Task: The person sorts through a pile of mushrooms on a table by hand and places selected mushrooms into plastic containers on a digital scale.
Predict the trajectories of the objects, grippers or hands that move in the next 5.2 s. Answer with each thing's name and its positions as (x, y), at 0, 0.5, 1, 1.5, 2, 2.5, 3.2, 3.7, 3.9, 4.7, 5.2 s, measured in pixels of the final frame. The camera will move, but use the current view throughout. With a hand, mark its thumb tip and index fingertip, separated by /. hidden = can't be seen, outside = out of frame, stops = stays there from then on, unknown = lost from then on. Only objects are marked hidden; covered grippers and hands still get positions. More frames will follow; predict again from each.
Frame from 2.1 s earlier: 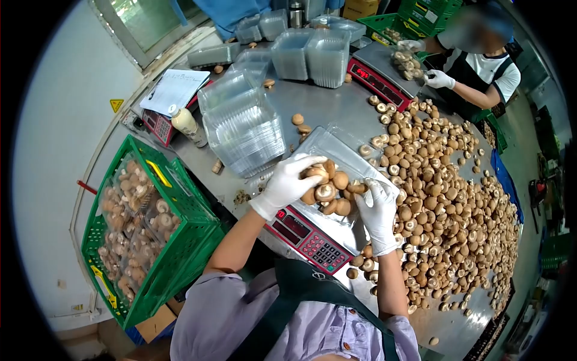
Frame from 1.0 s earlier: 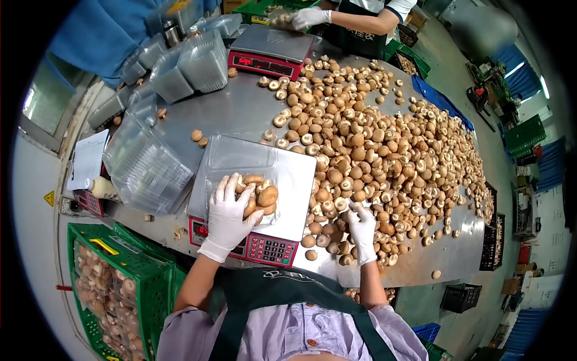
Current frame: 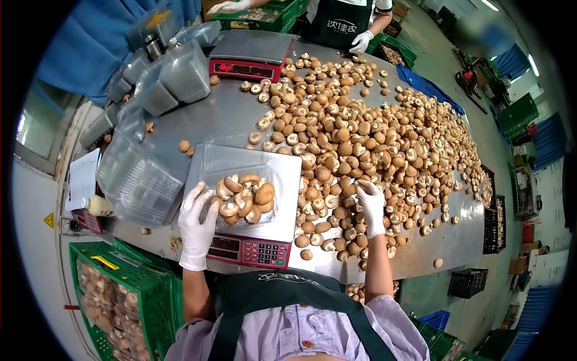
handful of brown mushrooms: hidden hidden hidden hidden hidden (379, 205) (374, 174) (355, 192) (305, 198) (305, 186) (235, 190)
left hand: (215, 205)/(209, 192) (216, 207)/(211, 195) (216, 203)/(212, 193) (208, 207)/(204, 197) (212, 199)/(208, 189) (202, 202)/(199, 193) (199, 203)/(196, 194) (193, 205)/(187, 197) (205, 204)/(198, 194) (199, 207)/(195, 193) (210, 202)/(210, 193)
right hand: (358, 186)/(359, 182) (351, 201)/(356, 193) (333, 179)/(332, 178) (340, 205)/(342, 200) (351, 181)/(359, 170) (389, 199)/(380, 196) (366, 175)/(381, 169) (354, 190)/(354, 183) (303, 207)/(303, 189) (310, 170)/(294, 173) (232, 194)/(235, 172)

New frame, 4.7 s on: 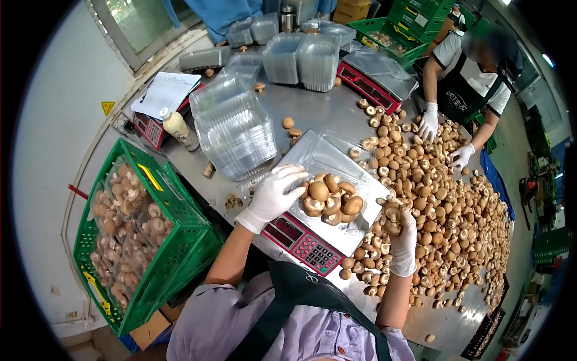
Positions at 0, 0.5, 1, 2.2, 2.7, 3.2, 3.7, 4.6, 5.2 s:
clear plastic clamshell container: (333, 186) (333, 186) (333, 186) (333, 195) (337, 203) (346, 231) (341, 239) (330, 204) (223, 243)
handful of brown mushrooms: (393, 218) (344, 191) hidden hidden hidden hidden hidden hidden hidden
left hand: (299, 186)/(303, 172) (307, 187)/(313, 179) (282, 156)/(285, 144) (302, 194)/(306, 169) (301, 213)/(300, 209) (313, 223)/(313, 206) (319, 221)/(312, 203) (321, 252)/(318, 241) (199, 264)/(206, 242)
right hand: (405, 207)/(390, 202) (340, 193)/(352, 176) (424, 225)/(415, 220) (376, 223)/(373, 219) (358, 240)/(363, 234) (381, 241)/(383, 237) (373, 241)/(381, 237) (376, 200)/(371, 194) (334, 252)/(327, 250)

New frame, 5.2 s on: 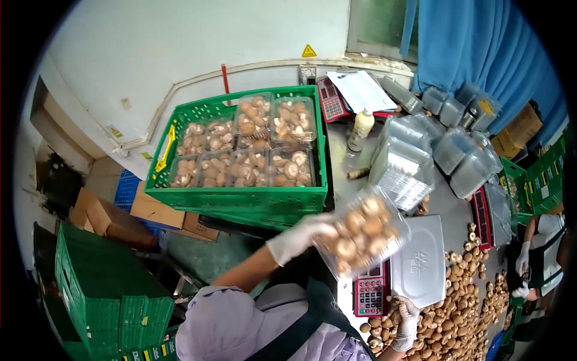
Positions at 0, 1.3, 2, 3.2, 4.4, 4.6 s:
clear plastic clamshell container: hidden (414, 170) (411, 170) (418, 260) stops
left hand: (332, 230)/(347, 221) (402, 180)/(403, 172) (407, 149)/(413, 147) (396, 350)/(405, 346) (395, 353)/(391, 360) (397, 349)/(394, 356)
right hand: (400, 302)/(395, 297) (390, 327)/(386, 323) (392, 338)/(387, 333) outside (417, 357)/(428, 360) outside

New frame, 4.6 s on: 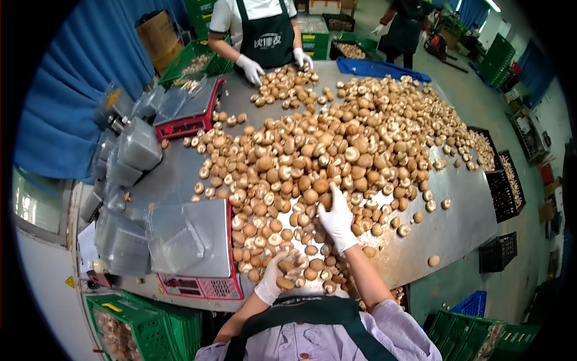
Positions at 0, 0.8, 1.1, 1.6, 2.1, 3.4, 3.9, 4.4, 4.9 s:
handful of brown mushrooms: (287, 272) (292, 261) (291, 260) (290, 257) (283, 258) (283, 259) (176, 243) (184, 245) (184, 245)
left hand: (285, 253)/(296, 254) (285, 248)/(297, 246) (283, 248)/(298, 243) (273, 241)/(297, 244) (267, 241)/(294, 242) (263, 242)/(284, 239) (180, 247)/(167, 237) (253, 257)/(245, 245) (307, 266)/(303, 251)
right hand: (320, 205)/(333, 183) (308, 206)/(310, 191) (319, 204)/(324, 191) (294, 264)/(291, 235) (297, 255)/(300, 241) (311, 256)/(312, 238) (327, 228)/(334, 216) (260, 243)/(258, 230) (316, 244)/(310, 226)

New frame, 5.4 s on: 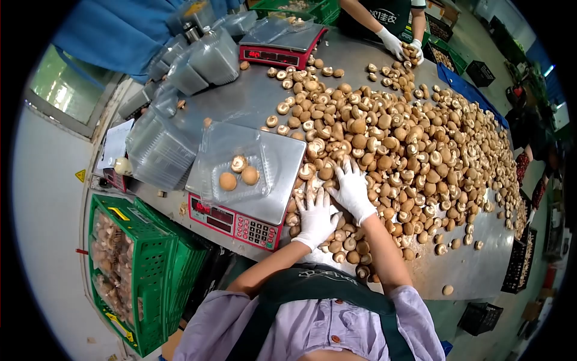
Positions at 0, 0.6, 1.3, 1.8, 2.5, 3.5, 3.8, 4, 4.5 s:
handful of brown mushrooms: hidden hidden hidden hidden (332, 181) (334, 196) (332, 197) (337, 198) (313, 200)
left hand: (338, 215)/(326, 192) (332, 195)/(327, 176) (339, 200)/(331, 185) (320, 203)/(321, 190) (335, 192)/(335, 176) (326, 180)/(344, 180) (319, 174)/(349, 183) (321, 180)/(348, 182) (283, 174)/(315, 176)
right hand: (331, 186)/(337, 168) (382, 212)/(387, 199) (354, 201)/(360, 193) (382, 169)/(389, 160) (400, 171)/(396, 169) (391, 177)/(384, 175) (379, 183)/(373, 171) (341, 208)/(351, 187) (380, 197)/(382, 186)

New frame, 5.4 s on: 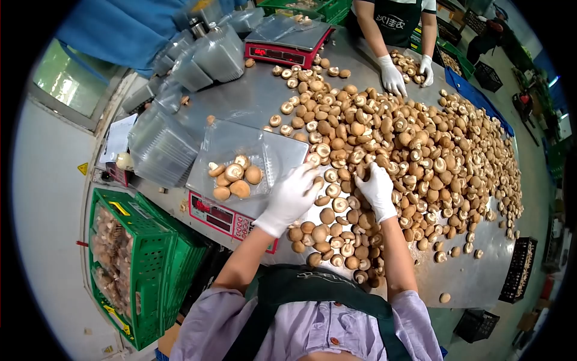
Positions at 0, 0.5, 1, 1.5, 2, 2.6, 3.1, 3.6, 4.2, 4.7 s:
handful of brown mushrooms: hidden hidden (312, 219) (334, 210) (335, 219) (330, 223) (341, 217) (332, 220) (341, 232) (344, 236)
handful of brown mushrooms: hidden hidden hidden hidden hidden hidden hidden hidden (403, 180) (388, 207)
left hand: (317, 185)/(317, 171) (328, 167)/(327, 165) (314, 216)/(322, 216) (338, 219)/(333, 201) (329, 215)/(349, 205) (335, 218)/(340, 207) (339, 199)/(351, 203) (335, 209)/(344, 205) (349, 220)/(363, 214) (351, 220)/(366, 214)
right hand: (356, 177)/(370, 164) (432, 195)/(425, 188) (367, 223)/(375, 207) (403, 220)/(415, 211) (376, 215)/(393, 203) (426, 198)/(439, 192) (400, 182)/(410, 174) (376, 220)/(381, 202) (400, 181)/(410, 173) (390, 205)/(393, 199)

